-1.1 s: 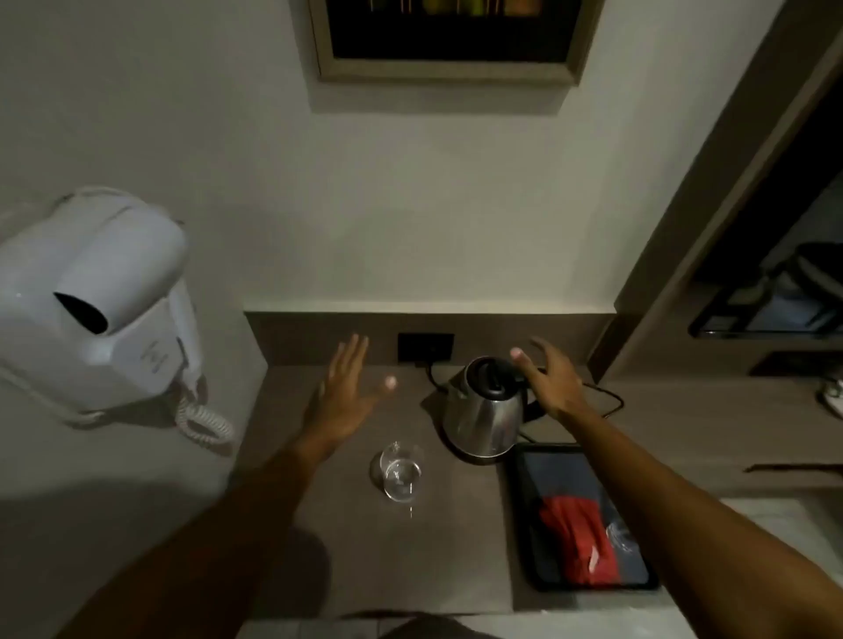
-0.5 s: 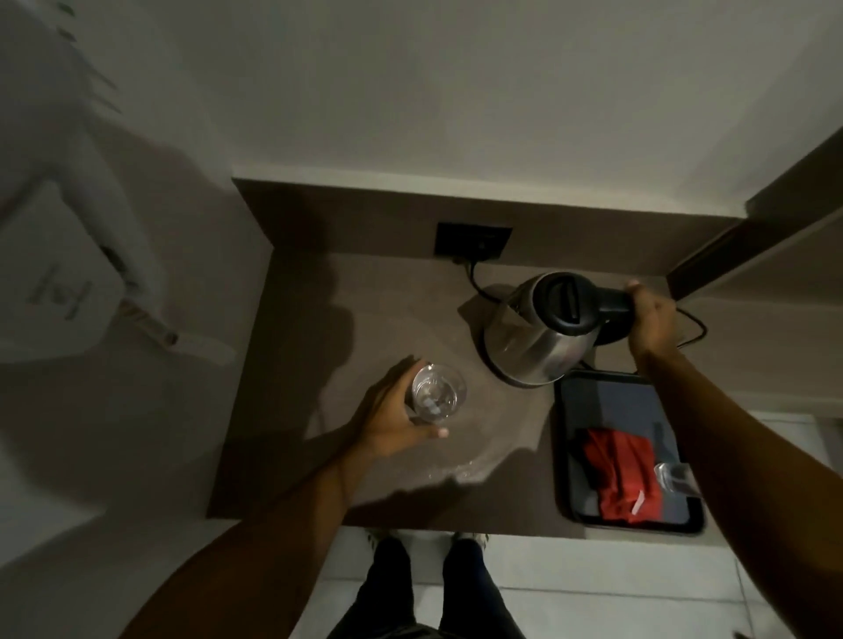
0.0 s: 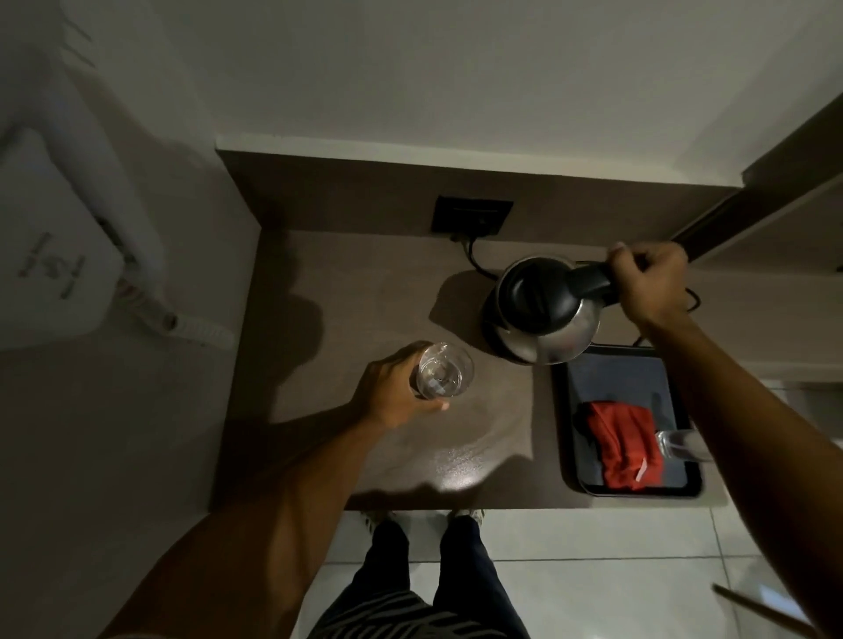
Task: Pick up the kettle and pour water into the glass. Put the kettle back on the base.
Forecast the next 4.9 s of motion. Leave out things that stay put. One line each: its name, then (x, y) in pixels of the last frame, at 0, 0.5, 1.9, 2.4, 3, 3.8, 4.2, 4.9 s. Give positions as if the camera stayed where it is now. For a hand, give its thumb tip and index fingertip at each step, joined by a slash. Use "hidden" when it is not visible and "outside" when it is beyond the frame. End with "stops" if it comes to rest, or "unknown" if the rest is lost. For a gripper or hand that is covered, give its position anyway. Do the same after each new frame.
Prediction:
steel electric kettle with black handle: (548, 310) (543, 319) (573, 309) (578, 306) (557, 321) (541, 301) (551, 302) (554, 300)
red cloth: (624, 444) (624, 444) (624, 444) (624, 444) (624, 444) (624, 444) (624, 444) (615, 430)
right hand: (612, 242)/(607, 275) (560, 261)/(575, 285) (574, 233)/(621, 263) (580, 228)/(627, 258) (562, 250)/(601, 282) (630, 257)/(619, 275) (641, 254)/(632, 272) (598, 422)/(621, 392)

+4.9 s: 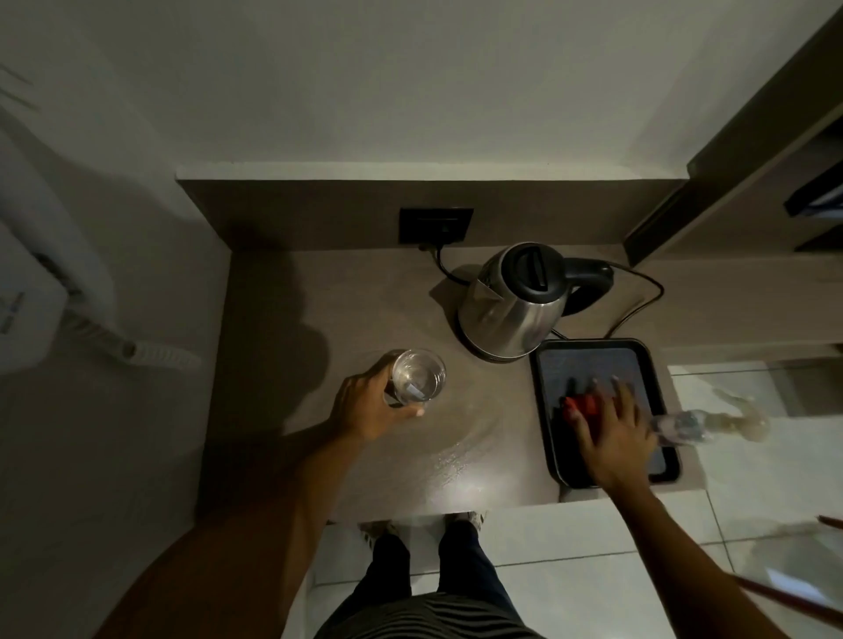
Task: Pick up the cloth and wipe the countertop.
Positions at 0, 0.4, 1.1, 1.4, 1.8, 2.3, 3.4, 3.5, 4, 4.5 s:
red cloth: (593, 422) (589, 416) (480, 406) (361, 466) (491, 403) (395, 484) (492, 409) (494, 412) (452, 422) (406, 474)
left hand: (428, 411)/(401, 352) (428, 411)/(399, 347) (315, 436)/(313, 405) (308, 436)/(309, 404) (310, 437)/(309, 404) (309, 443)/(306, 410) stops
right hand: (572, 415)/(593, 384) (588, 438)/(595, 403) (457, 405)/(484, 388) (343, 488)/(362, 451) (483, 406)/(505, 389) (387, 500)/(384, 479) (484, 415)/(497, 395) (482, 418)/(509, 406) (449, 428)/(452, 411) (402, 487)/(391, 471)

